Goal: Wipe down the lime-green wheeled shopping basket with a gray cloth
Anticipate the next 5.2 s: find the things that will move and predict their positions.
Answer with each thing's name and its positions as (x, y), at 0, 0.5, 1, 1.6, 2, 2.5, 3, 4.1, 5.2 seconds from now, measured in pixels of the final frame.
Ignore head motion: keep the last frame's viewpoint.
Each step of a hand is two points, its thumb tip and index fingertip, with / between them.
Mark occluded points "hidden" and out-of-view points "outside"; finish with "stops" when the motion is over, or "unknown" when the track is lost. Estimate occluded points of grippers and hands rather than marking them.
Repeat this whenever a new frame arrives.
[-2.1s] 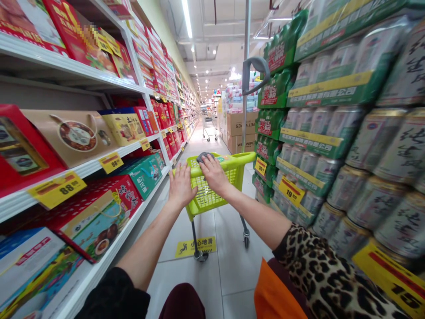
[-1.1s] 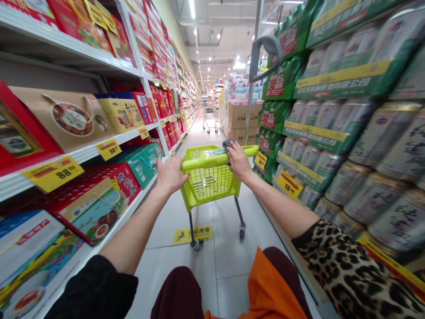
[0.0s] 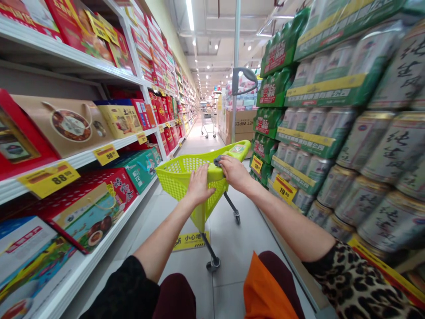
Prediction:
lime-green wheeled shopping basket: (201, 183) (200, 183) (205, 186) (207, 188) (206, 189) (207, 190) (208, 190) stops
gray cloth: (219, 161) (219, 164) (227, 164) (226, 168) (226, 168) (228, 169) (221, 172) (196, 192) (197, 188)
left hand: (211, 188)/(206, 165) (217, 188)/(215, 168) (219, 194)/(218, 172) (209, 200)/(209, 178) (210, 202)/(208, 180) (197, 203)/(194, 184) (180, 209)/(176, 189) (197, 188)/(198, 184) (209, 189)/(205, 180)
right hand: (222, 166)/(217, 164) (220, 170)/(217, 166) (228, 170)/(225, 167) (227, 174)/(224, 169) (226, 177)/(222, 171) (228, 174)/(225, 169) (219, 179)/(216, 173) (219, 186)/(220, 175) (223, 187)/(223, 176)

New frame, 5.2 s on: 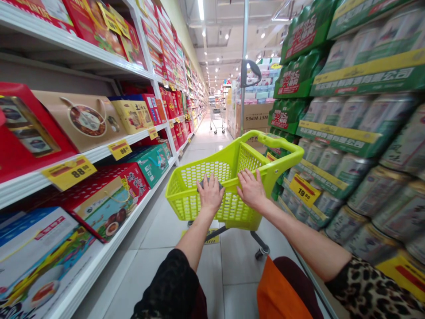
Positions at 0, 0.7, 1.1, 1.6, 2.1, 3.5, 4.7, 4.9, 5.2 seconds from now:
lime-green wheeled shopping basket: (222, 186) (223, 187) (222, 188) (222, 188) (219, 188) (215, 186) (218, 195) (215, 196) (214, 197)
gray cloth: (210, 186) (195, 188) (182, 189) (189, 191) (201, 187) (236, 175) (250, 172) (236, 178) (238, 184)
left hand: (222, 187)/(218, 178) (209, 187)/(209, 181) (195, 186)/(194, 182) (195, 186)/(195, 183) (206, 185)/(204, 179) (227, 196)/(219, 178) (221, 206)/(216, 180) (216, 207)/(214, 181) (212, 207)/(212, 181)
right hand: (238, 186)/(237, 174) (238, 189)/(237, 175) (235, 193)/(234, 176) (235, 196)/(234, 178) (250, 182)/(251, 167) (235, 179)/(234, 179) (250, 175)/(248, 174) (240, 187)/(236, 184) (244, 201)/(238, 200)

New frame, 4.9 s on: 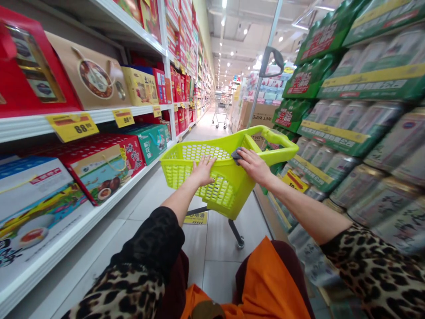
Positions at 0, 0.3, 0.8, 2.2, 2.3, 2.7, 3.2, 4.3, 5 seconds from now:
gray cloth: (238, 155) (239, 162) (236, 178) (238, 189) (237, 190) (240, 181) (233, 169) (221, 187) (213, 189)
left hand: (214, 181)/(216, 158) (211, 180)/(214, 158) (229, 179)/(227, 167) (218, 200)/(215, 186) (218, 201)/(215, 186) (218, 206)/(216, 189) (215, 201)/(210, 184) (208, 200)/(202, 184) (202, 200)/(194, 185)
right hand: (241, 163)/(237, 162) (242, 176)/(236, 176) (239, 184)/(233, 183) (241, 197)/(232, 193) (241, 195)/(231, 190) (241, 188)/(232, 183) (233, 175)/(224, 170) (221, 193)/(213, 189) (214, 195)/(206, 192)

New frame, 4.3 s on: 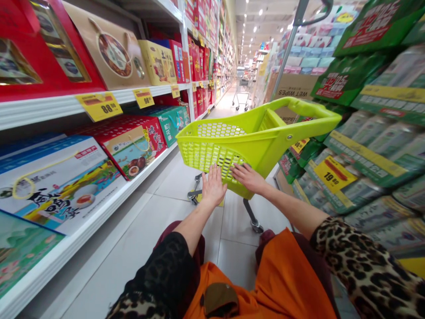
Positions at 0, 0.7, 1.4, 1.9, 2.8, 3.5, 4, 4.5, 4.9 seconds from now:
gray cloth: (239, 171) (231, 173) (216, 163) (214, 169) (183, 142) (189, 146) (216, 166) (223, 165) (232, 151)
left hand: (225, 183)/(219, 167) (218, 183)/(210, 167) (209, 178)/(200, 163) (200, 176)/(191, 162) (188, 178)/(179, 165) (193, 175)/(183, 163) (204, 176)/(195, 162) (216, 178)/(207, 162) unknown
right hand: (239, 178)/(230, 173) (232, 179)/(222, 175) (215, 169)/(207, 165) (211, 176)/(204, 173) (183, 152)/(173, 146) (190, 156)/(181, 151) (212, 173)/(205, 169) (222, 174)/(215, 170) (234, 160)/(224, 155)

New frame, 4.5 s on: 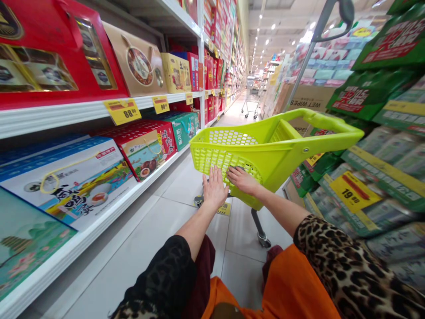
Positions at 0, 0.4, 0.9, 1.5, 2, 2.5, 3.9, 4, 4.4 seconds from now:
gray cloth: (235, 174) (246, 161) (260, 183) (267, 191) (263, 163) (252, 149) (238, 173) (233, 162) (232, 171)
right hand: (233, 182)/(227, 178) (248, 170)/(237, 164) (261, 190)/(250, 185) (268, 198)/(257, 194) (263, 170)/(253, 163) (253, 159)/(244, 150) (237, 181)/(230, 175) (234, 170)/(225, 163) (230, 179)/(222, 173)

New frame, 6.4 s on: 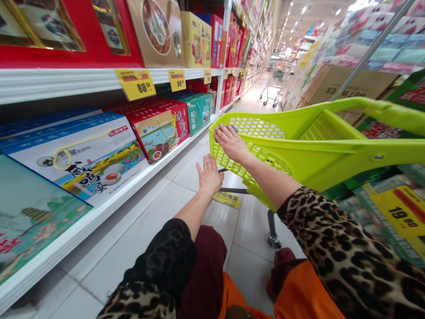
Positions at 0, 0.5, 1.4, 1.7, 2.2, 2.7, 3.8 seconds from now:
lime-green wheeled shopping basket: (287, 152) (287, 152) (284, 156) (277, 155) (285, 157) (293, 150) (298, 151)
gray cloth: (224, 134) (232, 159) (286, 157) (285, 189) (318, 174) (412, 119) (342, 142)
left hand: (222, 171)/(212, 156) (228, 171)/(219, 155) (270, 186)/(264, 164) unknown
right hand: (220, 143)/(211, 135) (229, 165)/(222, 159) (284, 169)/(272, 159) (283, 196)/(271, 188) (319, 186)/(303, 174) (398, 138)/(403, 110) (334, 149)/(325, 140)

